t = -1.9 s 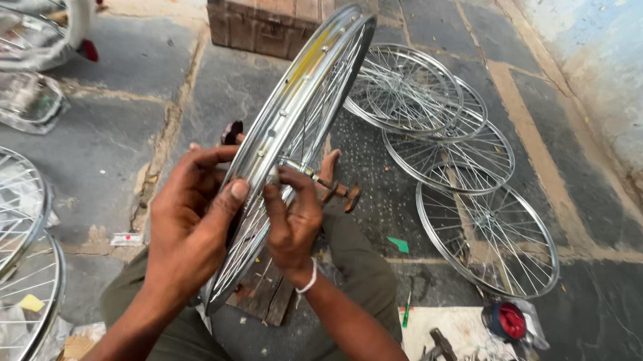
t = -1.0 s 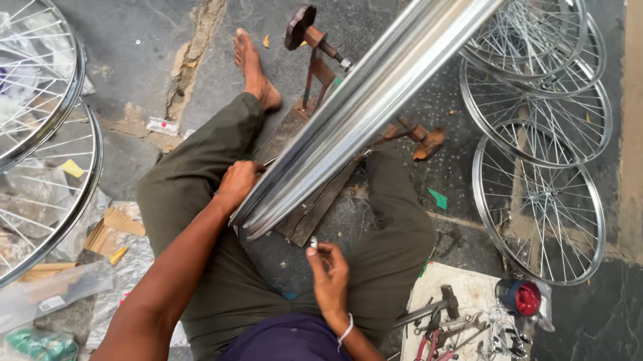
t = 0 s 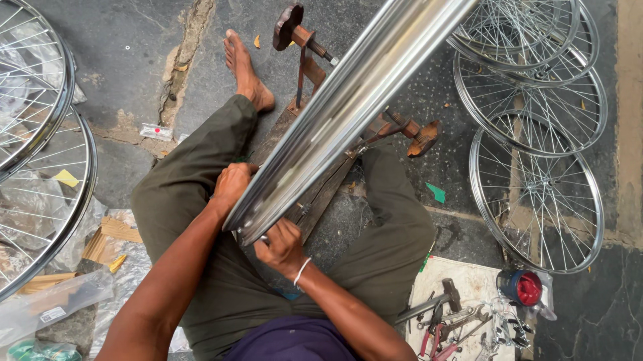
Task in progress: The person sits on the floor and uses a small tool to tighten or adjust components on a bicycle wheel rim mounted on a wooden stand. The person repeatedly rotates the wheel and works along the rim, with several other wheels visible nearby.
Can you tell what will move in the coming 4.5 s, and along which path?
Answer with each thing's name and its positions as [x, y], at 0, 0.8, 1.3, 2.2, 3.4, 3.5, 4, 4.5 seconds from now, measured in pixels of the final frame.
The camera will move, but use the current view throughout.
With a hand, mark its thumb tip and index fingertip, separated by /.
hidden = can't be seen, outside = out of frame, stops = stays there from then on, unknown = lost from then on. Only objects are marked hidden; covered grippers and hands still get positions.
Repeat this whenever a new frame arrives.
chrome spoked bicycle wheel: [347, 115] [339, 115] [327, 106] [354, 102] [384, 106] [387, 104] [370, 113] [394, 108]
small round metal spoke key: [264, 239] [245, 276] [250, 240] [279, 229] hidden hidden [333, 195] [336, 196]
left hand: [259, 177]/[259, 168] [265, 163]/[258, 163] [266, 161]/[257, 167] [209, 216]/[230, 227] [275, 206]/[279, 197] [280, 212]/[285, 197] [231, 235]/[231, 208] [269, 210]/[266, 193]
right hand: [261, 230]/[262, 227] [233, 263]/[241, 277] [246, 242]/[251, 241] [279, 235]/[282, 216] [308, 212]/[301, 180] [307, 196]/[307, 171] [336, 204]/[335, 184] [303, 223]/[289, 189]

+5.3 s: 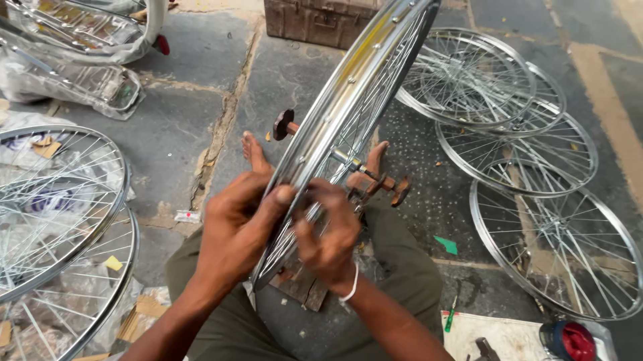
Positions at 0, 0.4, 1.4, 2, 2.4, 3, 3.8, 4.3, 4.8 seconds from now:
chrome spoked bicycle wheel: [337, 145] [307, 154] [304, 176] [304, 178] [304, 169] [308, 165] [304, 170] [334, 137] [332, 139]
small round metal spoke key: [312, 212] [311, 234] [310, 255] [312, 255] [311, 256] [312, 258] [293, 253] hidden hidden
left hand: [282, 184]/[285, 187] [215, 226]/[237, 223] [270, 280]/[256, 270] [273, 276]/[265, 278] [261, 267]/[242, 254] [280, 238]/[256, 209] [244, 271]/[241, 264] [264, 225]/[263, 225] [267, 215]/[274, 204]
right hand: [301, 205]/[309, 188] [323, 237]/[326, 241] [296, 246]/[313, 261] [297, 248]/[314, 264] [296, 248]/[316, 266] [297, 250]/[315, 265] [296, 260]/[300, 252] [283, 232]/[264, 202] [266, 231]/[272, 207]

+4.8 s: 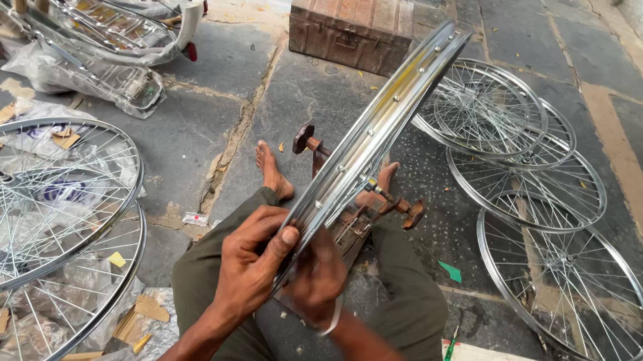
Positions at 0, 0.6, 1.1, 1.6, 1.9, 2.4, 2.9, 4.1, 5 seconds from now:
chrome spoked bicycle wheel: [362, 160] [361, 172] [369, 163] [367, 177] [350, 175] [348, 164] [350, 168] [317, 182] [330, 178]
small round metal spoke key: hidden hidden [323, 231] [340, 199] [356, 240] [324, 267] [325, 268] [316, 270] [297, 266]
left hand: [293, 229]/[298, 219] [288, 230]/[288, 219] [295, 224]/[293, 210] [311, 207]/[303, 183] [251, 244]/[267, 243] [239, 241]/[240, 238] [269, 268]/[255, 255] [282, 295]/[266, 270] [269, 300]/[256, 270]
right hand: [290, 245]/[299, 221] [292, 241]/[301, 222] [299, 216]/[304, 208] [334, 206]/[334, 196] [355, 249]/[355, 246] [312, 262]/[330, 269] [310, 259]/[328, 279] [304, 262]/[321, 282] [301, 277]/[306, 266]

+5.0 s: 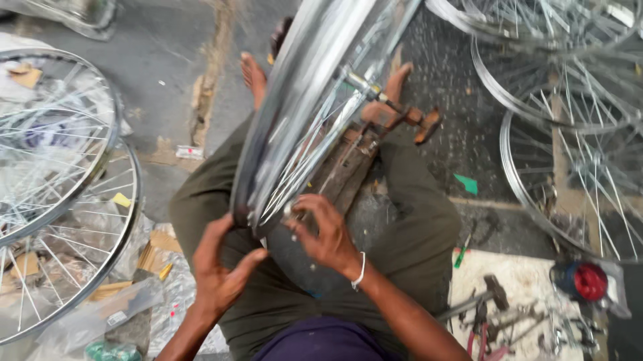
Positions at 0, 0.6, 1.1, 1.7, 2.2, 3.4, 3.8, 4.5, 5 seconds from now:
chrome spoked bicycle wheel: [316, 105] [337, 79] [337, 86] [328, 82] [337, 77] [313, 118] [306, 125] [297, 141] [303, 140]
small round metal spoke key: [290, 210] hidden hidden hidden hidden [319, 211] [306, 212] stops
left hand: [258, 249]/[238, 220] [276, 199]/[255, 162] [274, 202]/[261, 155] [271, 200]/[251, 155] [276, 201]/[251, 145] [206, 209]/[216, 204] [235, 239]/[240, 238] [274, 245]/[268, 252] [273, 248]/[264, 258]
right hand: [295, 220]/[300, 208] [281, 178]/[261, 142] [251, 193]/[274, 158] [278, 174]/[258, 130] [260, 175]/[279, 143] [310, 208]/[322, 205] [300, 207]/[308, 208] stops

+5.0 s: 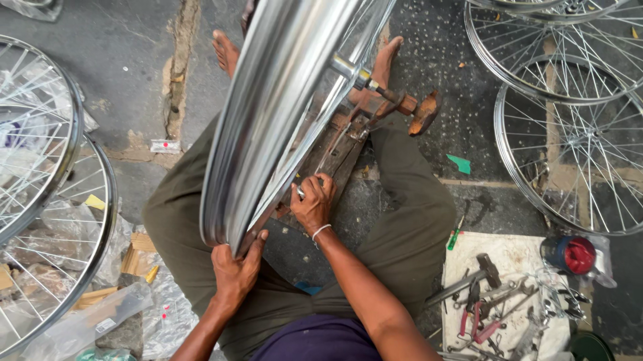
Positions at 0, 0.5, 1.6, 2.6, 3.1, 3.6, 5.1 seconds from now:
chrome spoked bicycle wheel: [291, 110] [292, 109] [295, 109] [299, 105] [345, 73] [350, 65] [351, 79]
left hand: [266, 235]/[256, 244] [267, 228]/[260, 232] [253, 232]/[205, 202] [220, 247]/[215, 235] [255, 248]/[222, 201] [267, 257]/[229, 183] [268, 243]/[227, 165]
right hand: [294, 185]/[302, 188] [295, 185]/[303, 189] [295, 185]/[303, 188] [292, 190]/[304, 188] [258, 200]/[244, 168] [256, 187]/[256, 163] [236, 202]/[260, 156]

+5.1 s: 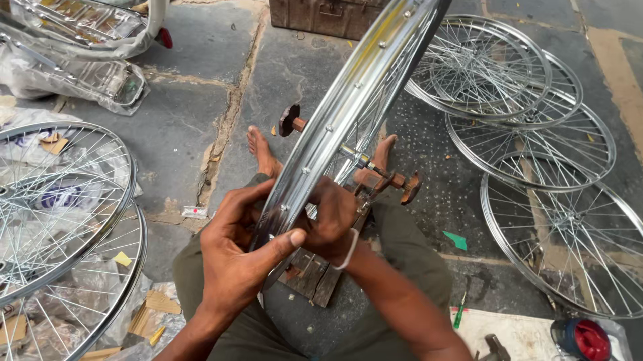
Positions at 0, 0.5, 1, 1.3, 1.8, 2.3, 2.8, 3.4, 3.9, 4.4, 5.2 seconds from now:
chrome spoked bicycle wheel: [347, 140] [342, 144] [346, 151] [344, 151] [344, 149] [337, 164] [338, 182] [334, 188] [317, 181] [307, 188] [309, 188]
small round metal spoke key: [311, 211] [331, 168] [420, 151] [416, 150] [420, 150] [416, 154] [402, 223] [313, 252] stops
left hand: [295, 235]/[273, 188] [288, 191]/[295, 184] [301, 180]/[309, 155] [299, 178]/[303, 153] [301, 181]/[304, 155] [241, 234]/[268, 242] [278, 240]/[278, 241] [278, 242]/[280, 238] [255, 259]/[254, 248] [267, 284]/[257, 272] [282, 282]/[267, 288]
right hand: [276, 211]/[293, 184] [339, 183]/[342, 172] [413, 154]/[418, 154] [412, 152]/[417, 152] [415, 152]/[419, 152] [411, 155]/[416, 157] [392, 232]/[400, 226] [308, 261]/[310, 253] stops

